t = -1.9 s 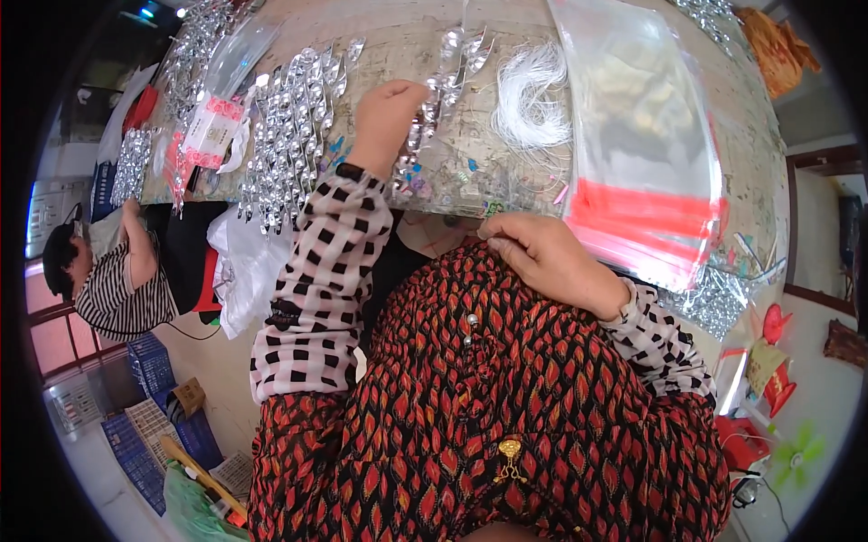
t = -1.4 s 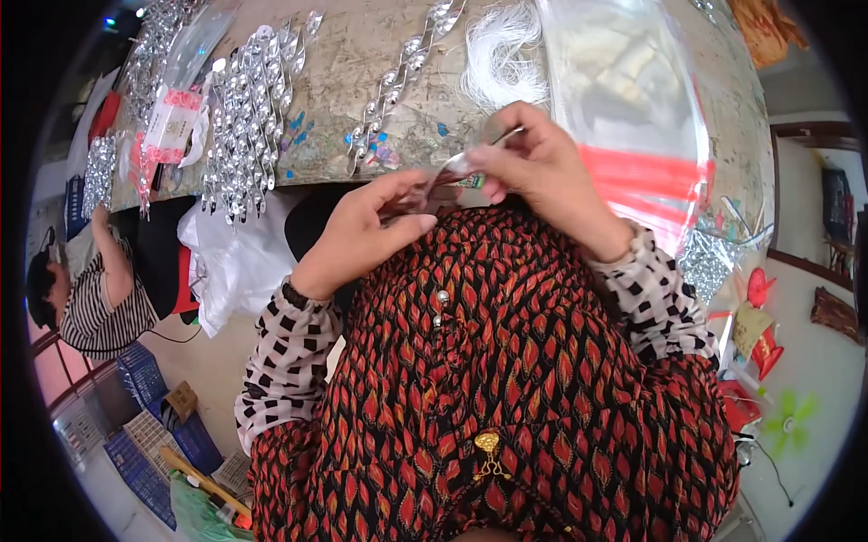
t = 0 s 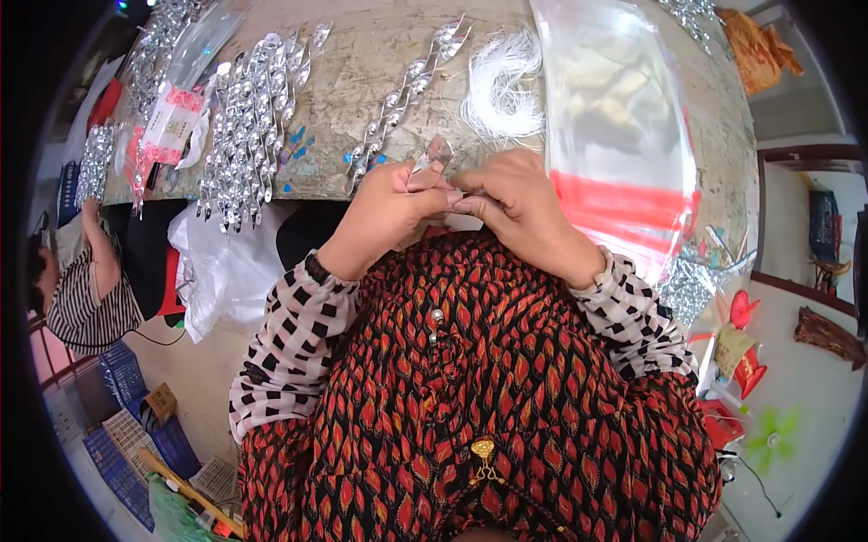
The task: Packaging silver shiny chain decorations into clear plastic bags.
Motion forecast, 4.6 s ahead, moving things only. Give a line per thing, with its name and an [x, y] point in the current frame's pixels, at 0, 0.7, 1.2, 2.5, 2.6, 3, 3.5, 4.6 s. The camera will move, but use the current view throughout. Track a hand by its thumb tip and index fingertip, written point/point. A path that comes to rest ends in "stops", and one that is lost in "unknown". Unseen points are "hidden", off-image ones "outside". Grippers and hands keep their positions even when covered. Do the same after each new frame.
silver twisted spiral strip: [427, 165] [408, 169] [417, 170] [437, 184] [438, 186] [438, 193] [433, 205] [382, 213]
short white string: [461, 196] [452, 191] [451, 203] [456, 176] [457, 176] [461, 177] [470, 181] [453, 178]
left hand: [458, 198]/[457, 200] [439, 197]/[443, 193] [442, 201]/[440, 208] [439, 196]/[453, 190] [444, 200]/[455, 187] [450, 205]/[454, 179] [455, 217]/[463, 182] [404, 212]/[411, 189]
right hand: [471, 200]/[468, 174] [466, 190]/[468, 185] [468, 204]/[468, 197] [467, 185]/[468, 180] [467, 183]/[468, 179] [468, 185]/[476, 167] [471, 190]/[484, 157] [508, 177]/[492, 166]

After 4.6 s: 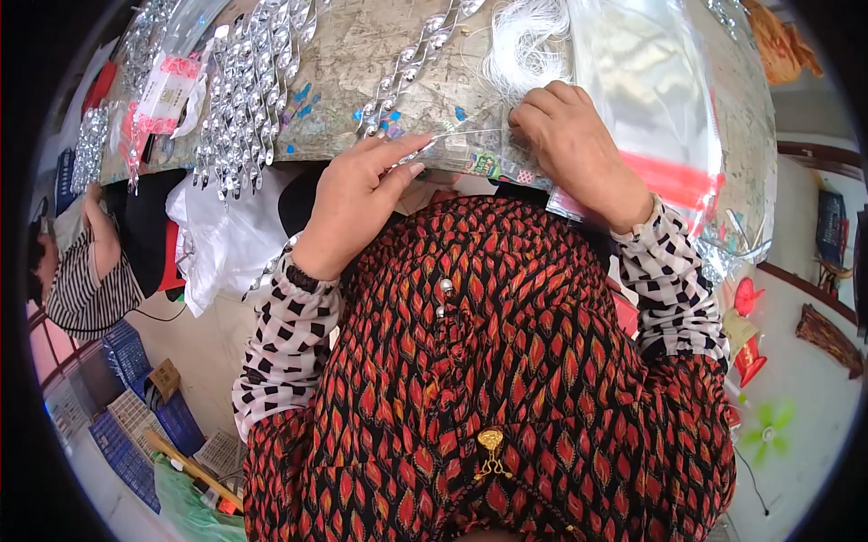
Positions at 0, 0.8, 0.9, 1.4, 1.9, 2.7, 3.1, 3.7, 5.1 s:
silver twisted spiral strip: [389, 168] [381, 175] [380, 176] [374, 180] [365, 255] hidden hidden hidden hidden
short white string: [475, 131] [461, 126] [460, 127] [457, 135] [455, 182] [468, 154] [479, 159] [459, 139] [470, 153]
left hand: [416, 167]/[424, 142] [400, 176]/[406, 150] [401, 180]/[407, 152] [392, 182]/[399, 154] [428, 221]/[445, 231] [461, 154]/[466, 157] [455, 165]/[461, 162] [434, 156]/[442, 152] [445, 179]/[452, 179]
right hand: [539, 134]/[520, 120] [503, 108]/[499, 102] [502, 110]/[498, 105] [508, 107]/[495, 100] [481, 152]/[486, 147] [510, 131]/[488, 105] [501, 163]/[494, 162] [486, 173]/[475, 157] [502, 121]/[513, 87]

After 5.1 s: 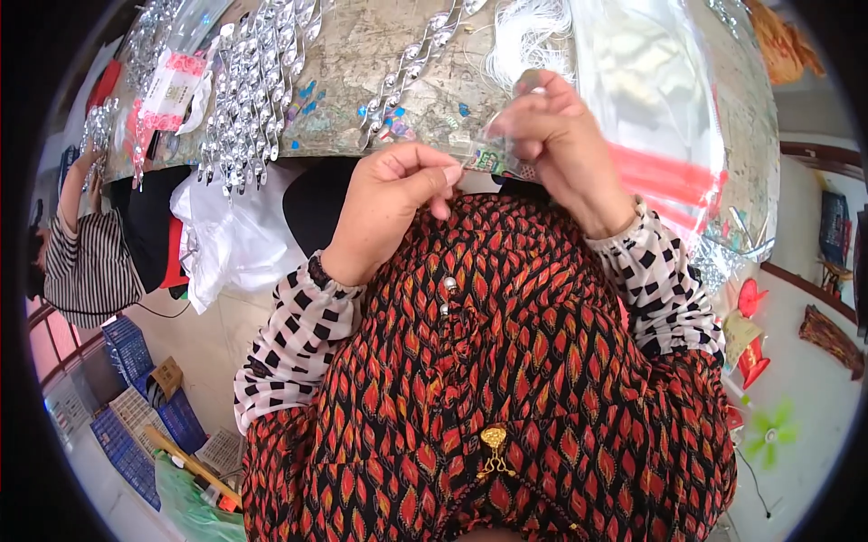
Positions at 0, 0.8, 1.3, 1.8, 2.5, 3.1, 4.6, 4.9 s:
silver twisted spiral strip: [415, 68] [415, 68] [415, 68] [421, 26] [407, 162] [362, 195] [351, 197] [351, 204]
short white string: hidden hidden hidden hidden hidden [451, 67] hidden [380, 156]
left hand: [453, 172]/[459, 172] [246, 49]/[250, 57] outside [447, 33]/[422, 38] [396, 173]/[398, 182] [374, 147]/[375, 144] [376, 144]/[373, 147] [375, 151]/[376, 157]
right hand: [510, 115]/[520, 82] [484, 135]/[475, 121] [521, 165]/[514, 159] [593, 111]/[581, 92] [475, 61]/[477, 56] [436, 51]/[442, 50] [506, 25]/outside [389, 149]/[369, 118]

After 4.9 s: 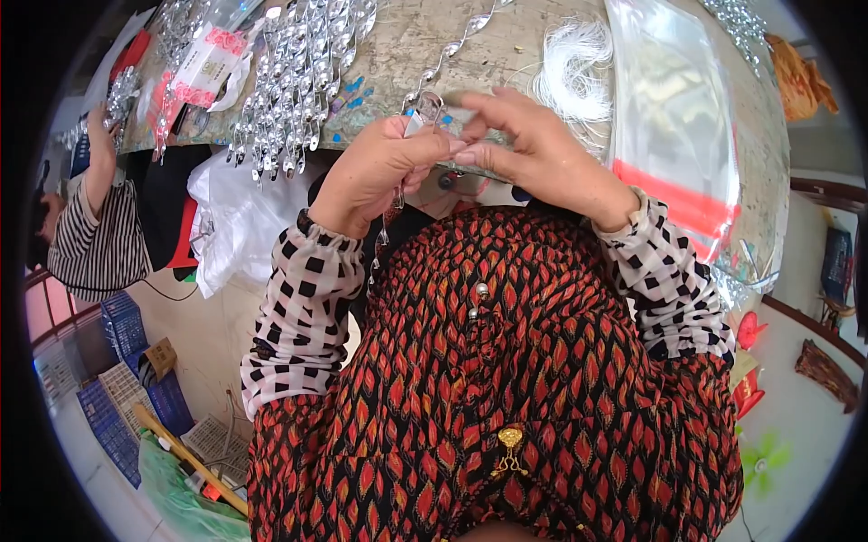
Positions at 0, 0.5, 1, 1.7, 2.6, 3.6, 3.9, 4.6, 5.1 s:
silver twisted spiral strip: [397, 194] [401, 189] [437, 180] [449, 180] [454, 176] [463, 169] [465, 144] [359, 178] [363, 188]
short white string: [458, 146] [485, 123] [505, 112] [501, 115] [501, 112] [507, 113] [496, 108] [489, 119] [484, 127]
left hand: [454, 141]/[451, 147] [459, 132]/[458, 141] [468, 114]/[489, 128] [479, 128]/[495, 130] [479, 128]/[489, 116] [489, 136]/[494, 121] [479, 131]/[490, 116] [409, 139]/[417, 116] [450, 156]/[467, 130]
right hand: [471, 141]/[455, 110] [504, 128]/[503, 129] [514, 123]/[519, 125] [506, 126]/[510, 130] [511, 127]/[511, 126] [510, 127]/[525, 102] [498, 124]/[507, 97] [475, 78]/[467, 61] [498, 126]/[495, 111]

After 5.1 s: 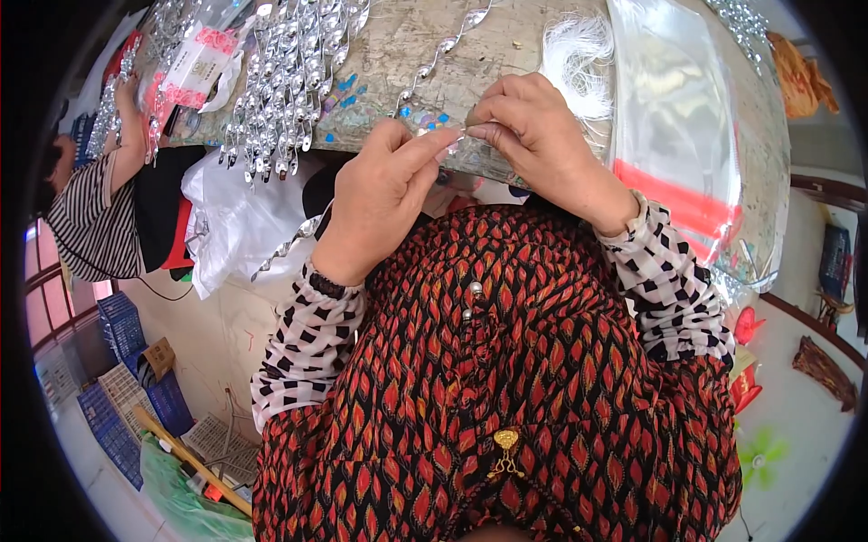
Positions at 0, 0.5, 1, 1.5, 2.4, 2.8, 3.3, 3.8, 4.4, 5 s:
silver twisted spiral strip: [346, 196] [352, 174] [350, 178] [339, 190] [416, 188] [387, 230] [380, 236] hidden hidden hidden
short white string: [469, 129] [501, 132] [497, 118] [485, 127] [483, 146] [464, 161] [455, 167] [480, 183] [506, 163] [497, 162]
left hand: [434, 160]/[451, 133] [453, 148]/[467, 129] [447, 150]/[458, 132] [437, 162]/[449, 144] [412, 189]/[425, 181] [407, 208]/[418, 208] [409, 194]/[426, 195] [461, 212]/[490, 216] [485, 166]/[492, 173] [484, 160]/[488, 164]
right hand: [483, 128]/[480, 112] [543, 126]/[539, 118] [533, 101]/[525, 95] [527, 107]/[513, 105] [521, 122]/[524, 125] [505, 147]/[511, 151] [503, 147]/[508, 150] [488, 182]/[490, 183] [525, 145]/[520, 143] [517, 171]/[508, 165]

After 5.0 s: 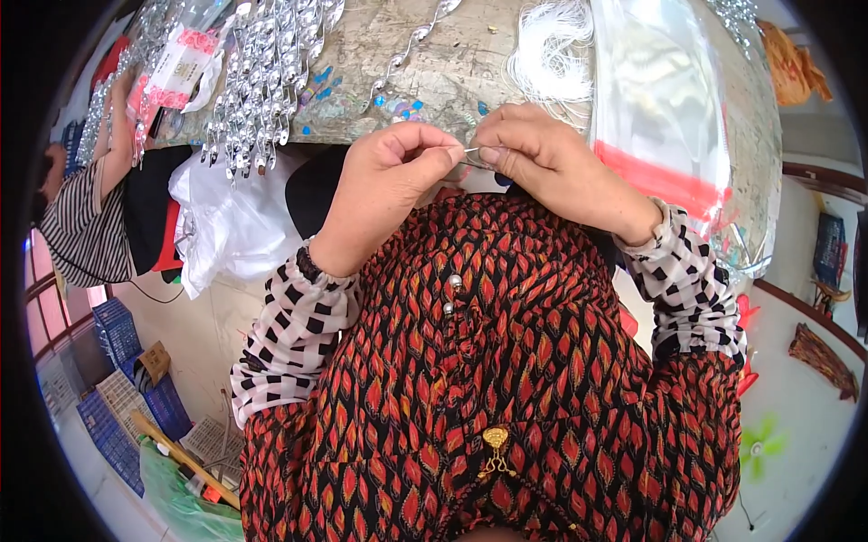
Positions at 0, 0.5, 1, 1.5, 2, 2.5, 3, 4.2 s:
short white string: [471, 149] [450, 120] [448, 162] [465, 177] [461, 204] [468, 191] [496, 99] hidden
left hand: [456, 148]/[460, 152] [437, 141]/[445, 138] [440, 165]/[445, 168] [456, 178]/[459, 182] [461, 190]/[463, 196] [449, 175]/[454, 175] [442, 170]/[448, 170] outside
right hand: [492, 158]/[483, 153] [460, 144]/[447, 131] [469, 205]/[459, 182] [484, 171]/[474, 154] [473, 179]/[468, 162] [455, 192]/[444, 156] [580, 23]/[594, 0] [520, 133]/[519, 113]

